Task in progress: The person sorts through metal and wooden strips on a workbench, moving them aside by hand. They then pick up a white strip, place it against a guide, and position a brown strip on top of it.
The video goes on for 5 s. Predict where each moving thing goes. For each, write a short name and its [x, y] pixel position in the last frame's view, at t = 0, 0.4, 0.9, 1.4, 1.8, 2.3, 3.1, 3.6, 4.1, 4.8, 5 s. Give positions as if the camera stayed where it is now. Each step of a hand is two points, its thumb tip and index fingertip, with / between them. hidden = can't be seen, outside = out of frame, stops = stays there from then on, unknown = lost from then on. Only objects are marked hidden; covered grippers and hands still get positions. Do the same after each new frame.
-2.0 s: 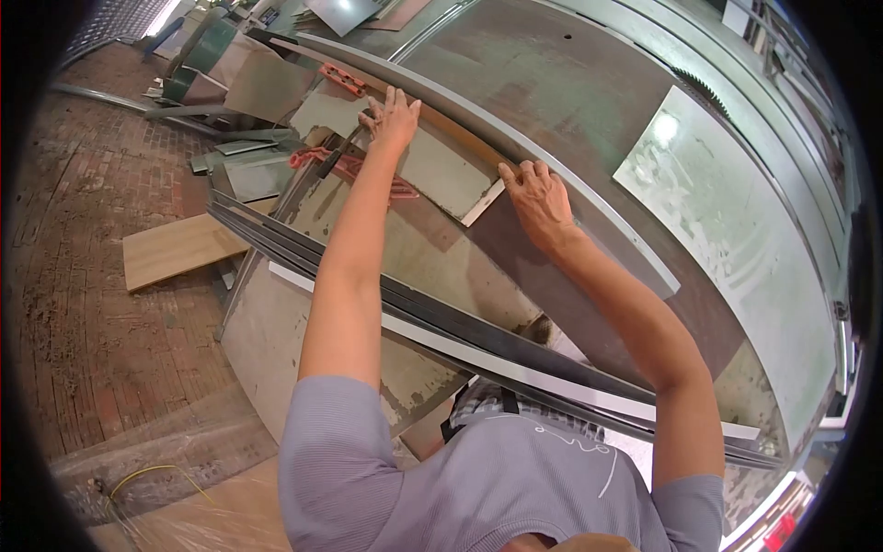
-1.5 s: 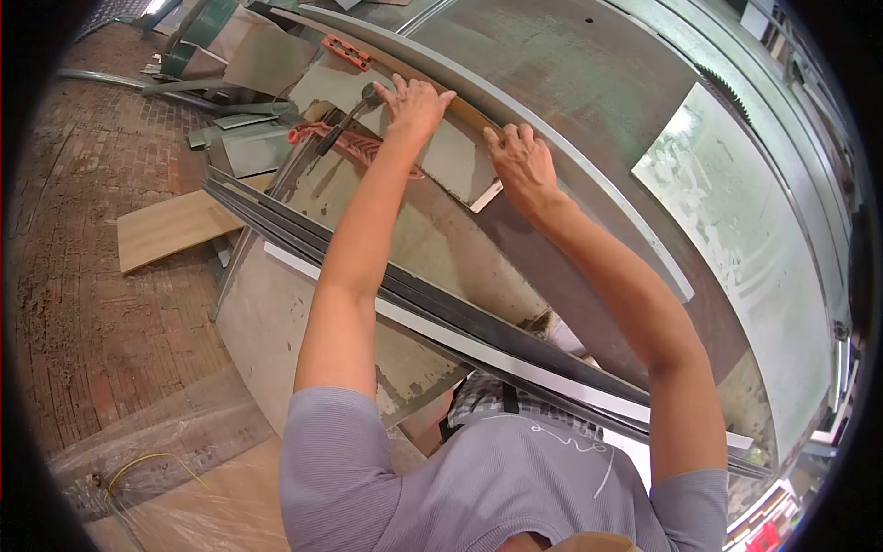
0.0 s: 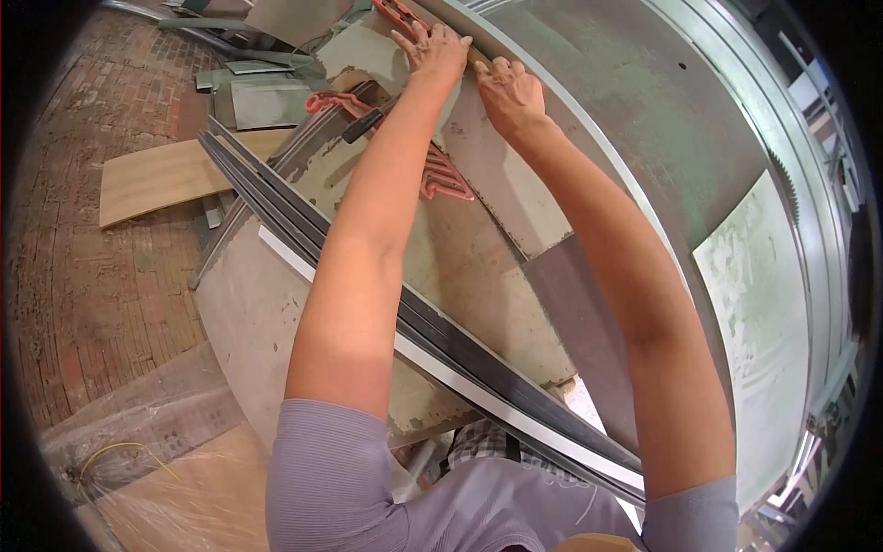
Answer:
brown wooden strip: [444, 30] [491, 37] [545, 118] [577, 261] [570, 346] [599, 339] [607, 315] stops
long dark gray strip: hidden hidden hidden hidden hidden [631, 503] [631, 503] [631, 503] [631, 503] [621, 509] [617, 530]
left hand: [469, 40]/[445, 30] outside/[479, 14] [522, 106]/[563, 129] [653, 487]/[660, 474] [641, 498]/[644, 475] [630, 526]/[636, 519] [653, 506]/[654, 506] [637, 525]/[643, 519] outside/[615, 551] [610, 496]/[612, 490] [608, 527]/[608, 518]
right hand: [489, 90]/[486, 73] [560, 100]/[544, 78] [691, 454]/[694, 430] [690, 538]/[702, 527] [694, 543]/[700, 535] [710, 519]/[716, 509] [674, 543]/[687, 538] [696, 538]/[706, 534] [673, 537]/[684, 534] [663, 539]/[673, 538] outside/[667, 551]

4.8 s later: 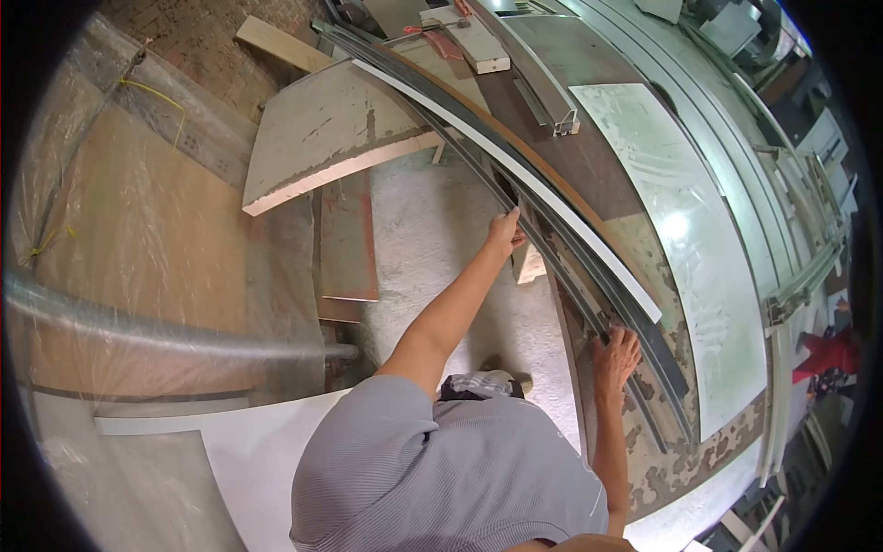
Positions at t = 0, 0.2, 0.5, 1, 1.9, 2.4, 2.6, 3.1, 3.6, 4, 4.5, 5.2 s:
long dark gray strip: [531, 235] [527, 241] [501, 244] [500, 302] [619, 424] [622, 416] [627, 413] [649, 400] [646, 418] [646, 405] [650, 384] [654, 310]
left hand: [517, 205]/[521, 218] [513, 211]/[516, 227] [454, 201]/[475, 213] unknown
right hand: [601, 342]/[615, 330] [597, 358]/[610, 340] [598, 410]/[610, 394] [593, 500]/[604, 490] outside outside outside outside [640, 547]/[655, 539] outside outside [686, 535]/[696, 525]

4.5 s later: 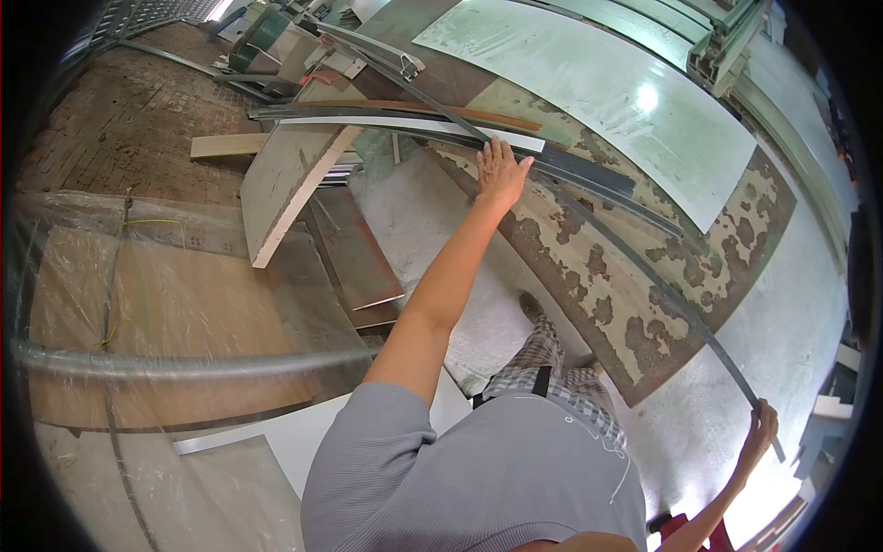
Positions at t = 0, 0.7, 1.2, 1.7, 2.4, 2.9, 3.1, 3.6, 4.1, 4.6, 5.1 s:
long dark gray strip: [552, 189] [504, 129] [472, 122] [430, 91] [409, 81] [371, 61] [363, 58] [360, 54] stops
left hand: [530, 158]/[501, 139] [480, 104]/[457, 94] unknown
right hand: [758, 415]/[766, 401] [762, 365]/[768, 344] [701, 332]/[708, 310] [669, 297]/[677, 271] [556, 191]/[559, 168] [474, 135]/[475, 117] [444, 122]/[441, 102] [356, 60]/[347, 47] [365, 59]/[357, 51] [363, 58]/[356, 49] [356, 57]/[351, 49]

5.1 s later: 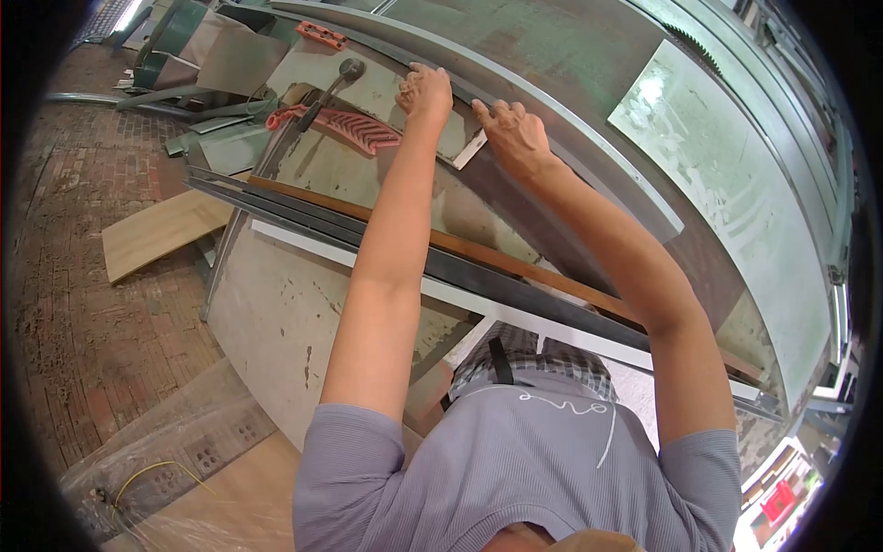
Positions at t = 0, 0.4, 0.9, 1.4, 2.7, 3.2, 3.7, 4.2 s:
long dark gray strip: [480, 105] [498, 120] [488, 105] [489, 109] [504, 118] [499, 119] [488, 112] [478, 105]
left hand: [442, 69]/[415, 69] [440, 70]/[408, 65] [456, 79]/[425, 74] [441, 70]/[411, 62] [464, 92]/[436, 78] stops
right hand: [499, 133]/[480, 102] [564, 187]/[547, 148] [538, 150]/[509, 108] [543, 146]/[522, 111] [550, 160]/[531, 125] [590, 193]/[566, 158] [589, 193]/[561, 162] [577, 184]/[550, 155]

